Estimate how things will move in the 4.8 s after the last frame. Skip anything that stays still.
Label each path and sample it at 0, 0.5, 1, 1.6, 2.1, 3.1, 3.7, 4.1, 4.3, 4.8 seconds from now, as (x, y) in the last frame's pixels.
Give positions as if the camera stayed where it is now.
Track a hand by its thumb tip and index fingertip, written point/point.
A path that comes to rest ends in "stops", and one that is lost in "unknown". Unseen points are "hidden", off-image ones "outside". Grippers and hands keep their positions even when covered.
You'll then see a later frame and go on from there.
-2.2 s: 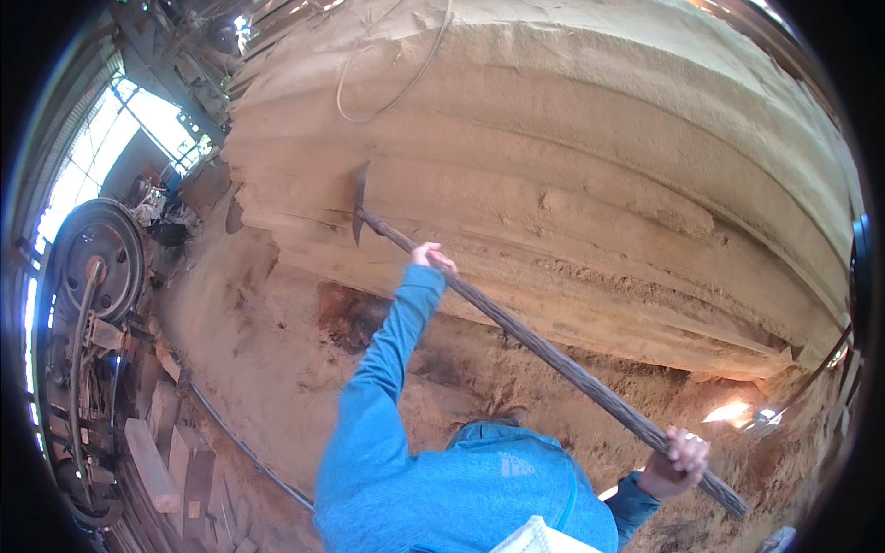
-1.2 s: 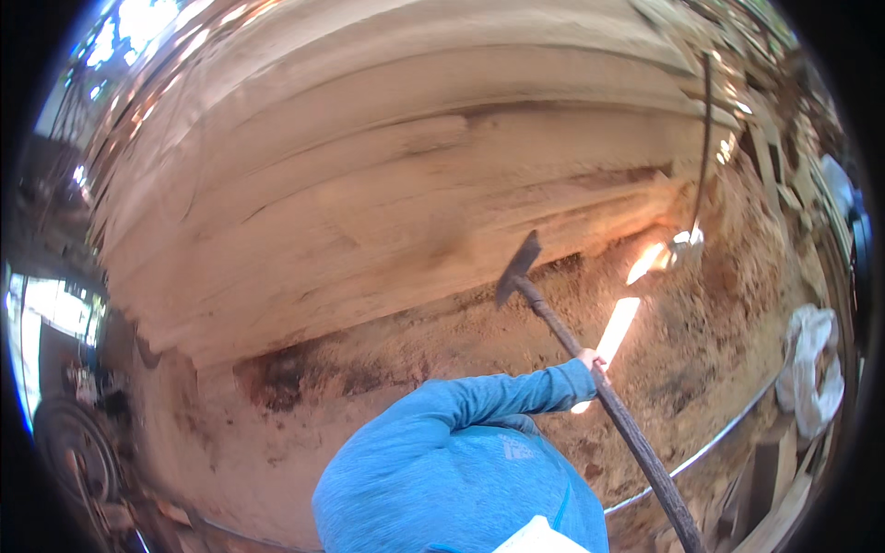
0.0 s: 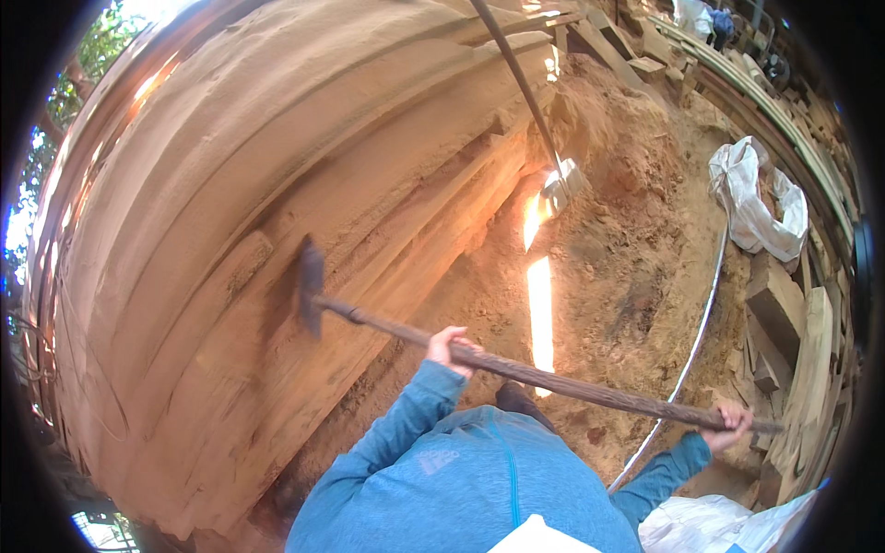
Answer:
long wooden-handled flat shovel: (498, 366) (591, 314) (575, 234) (416, 386) (377, 370) (481, 274) (484, 266) (456, 340) (456, 331) (486, 245)
left hand: (461, 326)/(453, 338) (552, 286)/(558, 298) (567, 283)/(539, 220) (314, 491)/(338, 459) (228, 481)/(212, 489) (429, 405)/(416, 406) (426, 401)/(415, 400) (401, 477)/(391, 474) (390, 478)/(381, 474) (419, 383)/(411, 376)
right hand: (753, 410)/(741, 424) (788, 393)/(772, 407) (560, 235)/(562, 231) (470, 327)/(463, 338) (411, 326)/(410, 332) (482, 244)/(484, 247) (483, 239)/(483, 247) (431, 352)/(436, 357) (439, 329)/(442, 335) (491, 216)/(496, 223)

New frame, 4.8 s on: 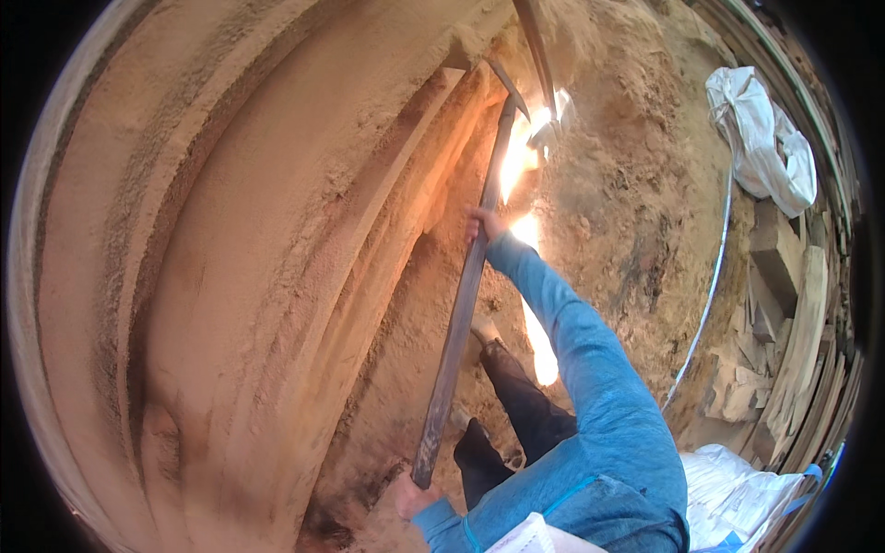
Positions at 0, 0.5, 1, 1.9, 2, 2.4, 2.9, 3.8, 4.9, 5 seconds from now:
long wooden-handled flat shovel: (472, 276) (421, 408) (412, 367) (423, 453) (411, 469) (391, 474) (423, 388) (465, 284) (449, 531) (448, 535)
left hand: (426, 487)/(414, 481) outside/(426, 548) (428, 541)/(417, 535) outside outside outside (420, 521)/(412, 515) (448, 462)/(438, 454) outside outside
right hand: (468, 214)/(477, 226) (407, 504)/(417, 510) (396, 411)/(401, 422) (417, 541)/(420, 538) outside (389, 540)/(395, 541) (410, 336)/(411, 352) (449, 272)/(454, 274) (482, 444)/(490, 451) (484, 444)/(491, 451)

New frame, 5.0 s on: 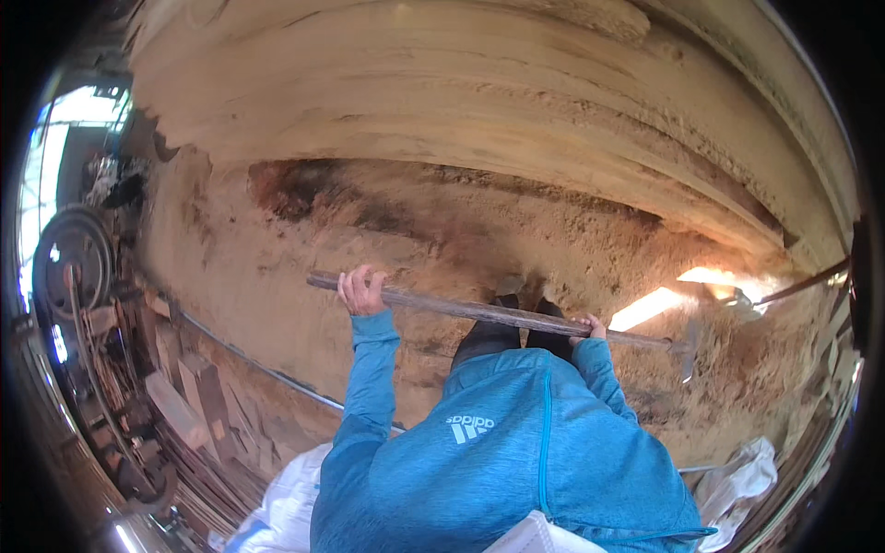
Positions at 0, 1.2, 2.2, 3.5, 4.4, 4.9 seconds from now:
long wooden-handled flat shovel: (505, 315) (581, 281) (474, 233) (585, 293) (721, 322) (579, 265)
left hand: (381, 284)/(382, 279) (548, 226)/(556, 238) (453, 211)/(457, 213) (536, 253)/(535, 259) (712, 313)/(711, 316) (537, 229)/(541, 238)
right hand: (590, 313)/(590, 321) (615, 314)/(605, 307) (547, 268)/(555, 265) (698, 351)/(693, 354) (816, 434)/(809, 437) (673, 314)/(671, 312)

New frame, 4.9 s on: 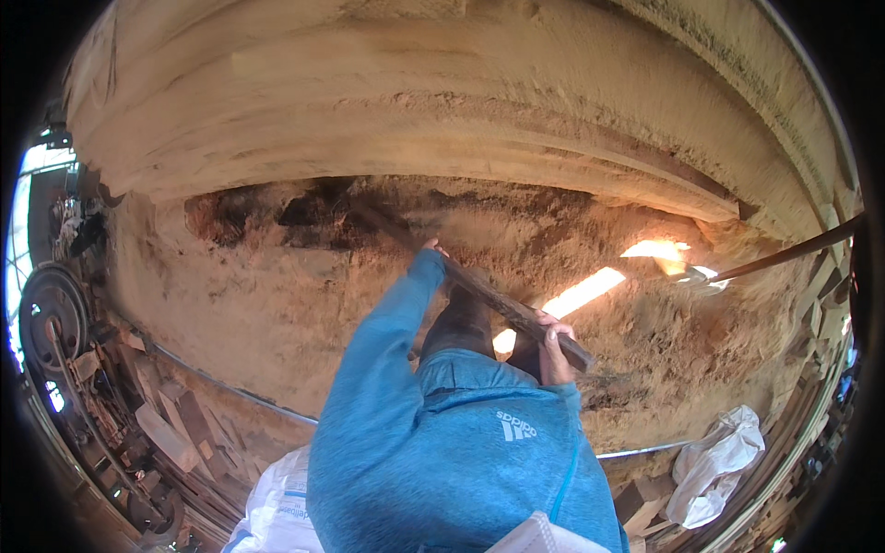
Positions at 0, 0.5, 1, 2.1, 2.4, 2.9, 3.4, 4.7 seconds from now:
long wooden-handled flat shovel: (463, 279) (544, 311) (678, 361) (623, 356) (703, 372) (621, 340) (702, 390) (683, 425)
left hand: (435, 237)/(439, 246) (525, 284)/(525, 289) (667, 320)/(665, 329) (615, 315)/(615, 322) (695, 337)/(693, 343) (607, 300)/(607, 307) (682, 353)/(681, 359) (653, 336)/(651, 343)
right hand: (557, 337)/(557, 335) (646, 393)/(642, 392) (730, 501)/(721, 500) (747, 440)/(742, 443) (775, 497)/(767, 499) (728, 434)/(720, 439) (755, 516)/(747, 516) (717, 524)/(714, 522)

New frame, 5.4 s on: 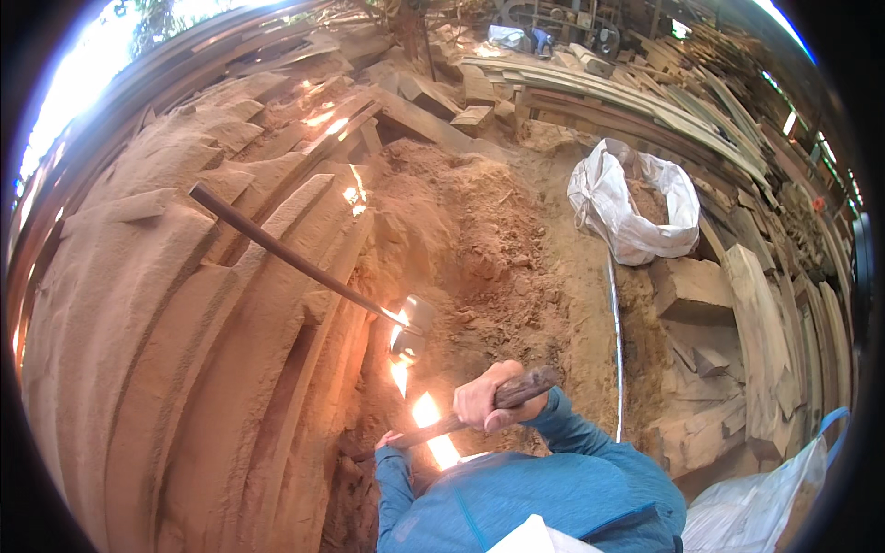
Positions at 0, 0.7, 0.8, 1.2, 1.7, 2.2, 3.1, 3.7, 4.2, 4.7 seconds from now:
long wooden-handled flat shovel: (442, 427) (393, 459) (378, 471) (375, 485) (348, 489) (523, 480) (703, 459) (717, 463) (717, 471) (700, 434)
left hand: (389, 431)/(393, 437) (373, 453)/(379, 452) (365, 456)/(371, 455) (369, 453)/(376, 453) (387, 457)/(395, 456) (455, 462)/(464, 468) (370, 491)/(374, 495) (390, 469)/(392, 471) (383, 472)/(386, 472) (393, 449)/(395, 451)
right hand: (492, 431)/(495, 425) (383, 474)/(389, 470) (350, 500)/(357, 494) outside/(342, 541) (329, 542)/(337, 534) (577, 488)/(564, 497) (755, 448)/(741, 459) (770, 455)/(754, 467) (772, 471)/(757, 480) (776, 450)/(758, 460)

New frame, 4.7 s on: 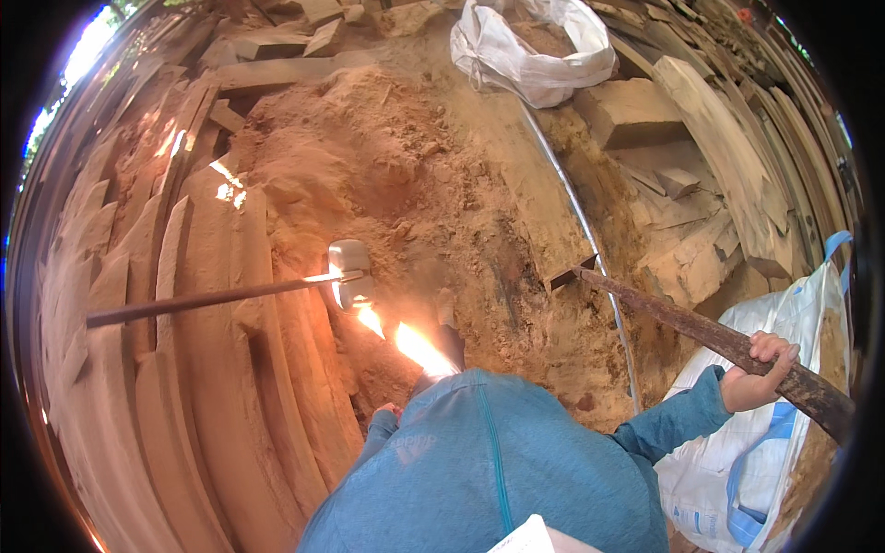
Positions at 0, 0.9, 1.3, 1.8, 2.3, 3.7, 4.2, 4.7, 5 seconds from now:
long wooden-handled flat shovel: (691, 325) (639, 166) (634, 126) (646, 145) (657, 164) (592, 148) (572, 154) (491, 107) (373, 116)
left hand: (392, 402)/(395, 402) (357, 283)/(362, 284) (356, 292)/(360, 292) (358, 292)/(363, 292) (358, 291)/(362, 291) (355, 288)/(358, 289) (359, 289)/(362, 289) (411, 203)/(427, 212) (409, 143)/(454, 154)
right hand: (796, 347)/(775, 359) (715, 122)/(711, 140) (671, 77)/(667, 94) (693, 97)/(689, 109) (711, 121)/(703, 134) (671, 75)/(665, 89) (632, 63)/(630, 77) (508, 42)/(512, 64) outside/(460, 16)

